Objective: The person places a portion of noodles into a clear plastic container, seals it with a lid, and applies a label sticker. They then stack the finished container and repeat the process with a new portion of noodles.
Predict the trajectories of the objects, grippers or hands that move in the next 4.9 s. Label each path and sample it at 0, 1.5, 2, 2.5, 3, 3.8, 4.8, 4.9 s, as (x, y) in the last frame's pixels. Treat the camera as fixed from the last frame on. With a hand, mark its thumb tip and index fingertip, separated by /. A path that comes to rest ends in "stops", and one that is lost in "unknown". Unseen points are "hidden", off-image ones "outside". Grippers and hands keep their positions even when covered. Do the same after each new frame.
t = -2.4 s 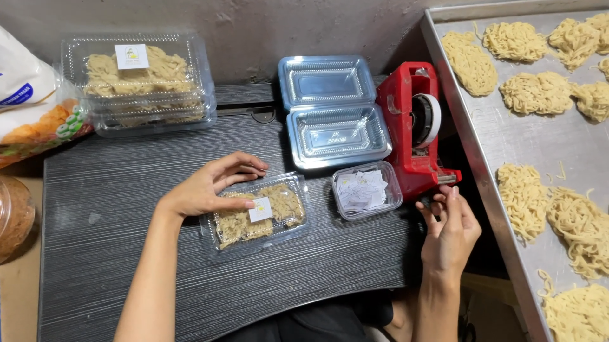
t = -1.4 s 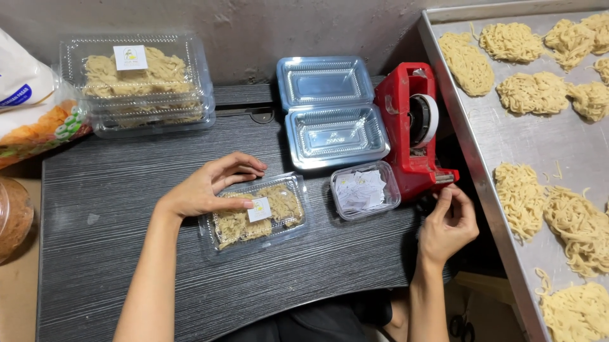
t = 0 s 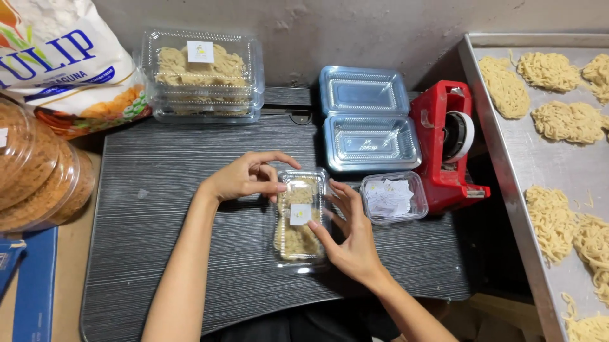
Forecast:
left hand: (285, 191)/(300, 172) (301, 188)/(299, 181) (302, 200)/(301, 190) (304, 208)/(306, 186) (303, 209)/(306, 180) stops
right hand: (312, 224)/(333, 185) (306, 210)/(313, 167) (308, 196)/(308, 190) (314, 195)/(316, 198) (316, 207)/(317, 209) (313, 206)/(317, 209) (309, 207)/(316, 207) (309, 207)/(320, 201)

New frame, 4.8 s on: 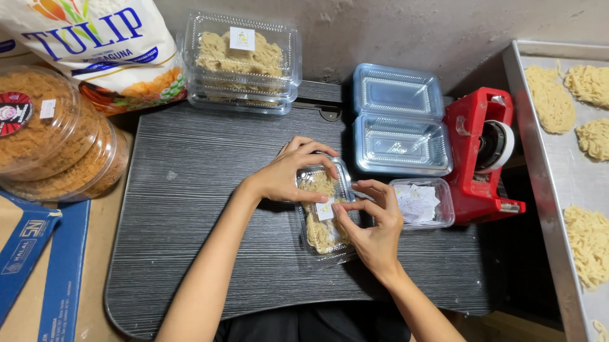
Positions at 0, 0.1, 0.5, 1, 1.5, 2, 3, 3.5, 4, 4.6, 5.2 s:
labeled clear container of noodles: (325, 215) (326, 215) (326, 214) (325, 213) (325, 214) (294, 212) (291, 167) (290, 158) (296, 150) (265, 119) (299, 143)
left hand: (328, 206)/(333, 178) (328, 205)/(333, 178) (328, 205)/(332, 178) (328, 205)/(333, 178) (322, 185)/(328, 167) (308, 145)/(304, 142) (247, 105)/(253, 120) (239, 114)/(249, 132) (205, 114)/(253, 125) (255, 143)/(241, 87) (254, 111)/(260, 102)
right hand: (336, 205)/(342, 206) (335, 205)/(347, 201) (353, 207)/(343, 203) (348, 214)/(337, 211) (347, 225)/(345, 217) (303, 277)/(298, 263) (268, 202)/(270, 167) (291, 180)/(279, 157) (290, 169)/(284, 160) (250, 125)/(238, 119) (241, 137)/(230, 139)

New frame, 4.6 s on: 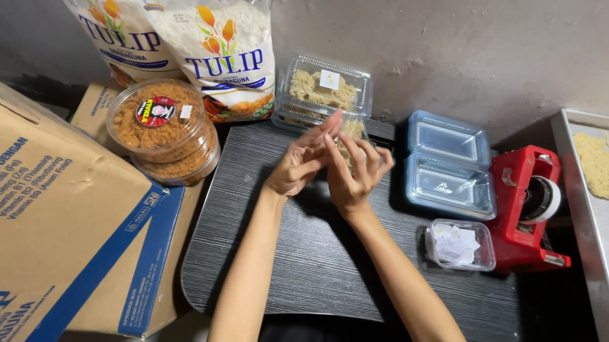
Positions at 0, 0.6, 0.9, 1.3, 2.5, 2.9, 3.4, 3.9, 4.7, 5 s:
labeled clear container of noodles: (344, 143) (362, 167) (361, 166) (355, 167) (351, 128) (341, 74) (331, 74) stops
left hand: (332, 161)/(333, 115) (326, 135)/(331, 130) (327, 143)/(334, 139) (333, 157)/(336, 144) (292, 141)/(311, 91) (324, 95)/(294, 59) (318, 110)/(283, 82) (314, 109)/(283, 79) (318, 111)/(284, 82) (320, 113)/(285, 80)
right hand: (332, 146)/(325, 140) (319, 155)/(310, 155) (317, 161)/(309, 162) (310, 181)/(301, 183) (377, 123)/(382, 105) (374, 87)/(377, 76) (392, 77)/(401, 65) (378, 73)/(346, 88) (366, 88)/(380, 70) (374, 87)/(383, 66)

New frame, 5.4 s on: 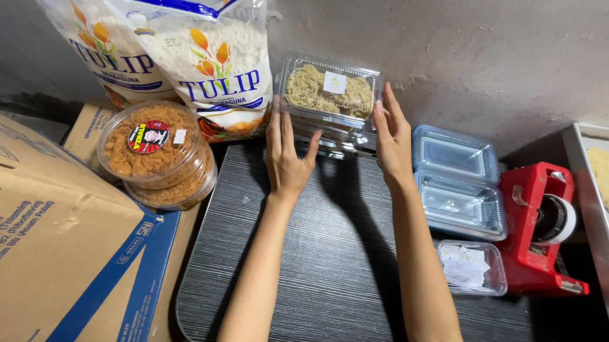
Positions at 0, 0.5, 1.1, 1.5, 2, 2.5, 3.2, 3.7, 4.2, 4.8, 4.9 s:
clear plastic clamshell container: hidden hidden (459, 181) (459, 181) (463, 180) (461, 181) (498, 180) (468, 193) (423, 195) (404, 221) (393, 229)
left hand: (322, 132)/(287, 102) (317, 154)/(319, 143) (387, 192)/(380, 193) (397, 196)/(390, 201) (429, 219)/(428, 211) (427, 222)/(432, 207) (429, 223)/(430, 217) (432, 253)/(425, 203) (404, 183)/(410, 167) (376, 196)/(375, 164) (363, 206)/(363, 173)
right hand: (379, 105)/(388, 84) (489, 140)/(488, 117) (440, 232)/(438, 220) (445, 226)/(441, 219) (450, 220)/(447, 218) (451, 218)/(446, 215) (540, 219)/(545, 211) (493, 233)/(492, 235) (443, 249)/(417, 238) (410, 282)/(420, 263) (414, 289)/(422, 271)

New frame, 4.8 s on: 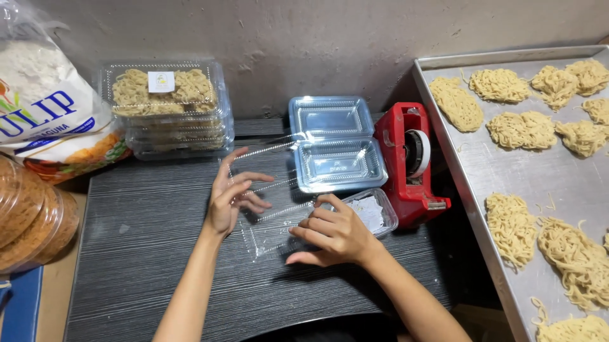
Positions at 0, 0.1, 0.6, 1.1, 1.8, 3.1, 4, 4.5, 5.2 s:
clear plastic clamshell container: (281, 198) (271, 209) (267, 227) (260, 269) (281, 260) (260, 211) (260, 211) (260, 211) (254, 212)
oval portion of noodles: (457, 104) (457, 104) (457, 104) (457, 104) (457, 104) (457, 104) (448, 98) (374, 133) (262, 241)
left hand: (247, 183)/(244, 151) (237, 196)/(235, 163) (236, 196)/(213, 157) (242, 202)/(234, 183) (245, 213)/(248, 199) (216, 187)/(220, 182) (230, 192)/(230, 184) (223, 193)/(232, 187) (252, 225)/(250, 226)
right hand: (285, 255)/(294, 234) (289, 261)/(298, 240) (300, 234)/(303, 233) (299, 233)/(303, 232) (290, 258)/(296, 246) (435, 108)/(441, 102) (446, 96)/(463, 95) (393, 127)/(380, 121) (262, 226)/(263, 219)

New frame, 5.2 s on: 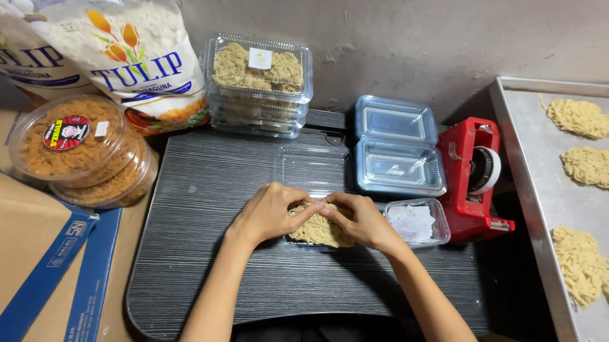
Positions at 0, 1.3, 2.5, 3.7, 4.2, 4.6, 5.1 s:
left hand: (318, 208)/(313, 209) (302, 206)/(303, 203) (300, 206)/(299, 200) (309, 245)/(309, 236) (314, 234)/(309, 231) (303, 229)/(300, 225) (308, 243)/(307, 235)
right hand: (321, 212)/(320, 206) (328, 213)/(326, 205) (326, 231)/(326, 232) (329, 230)/(327, 236) (326, 239)/(324, 239) stops

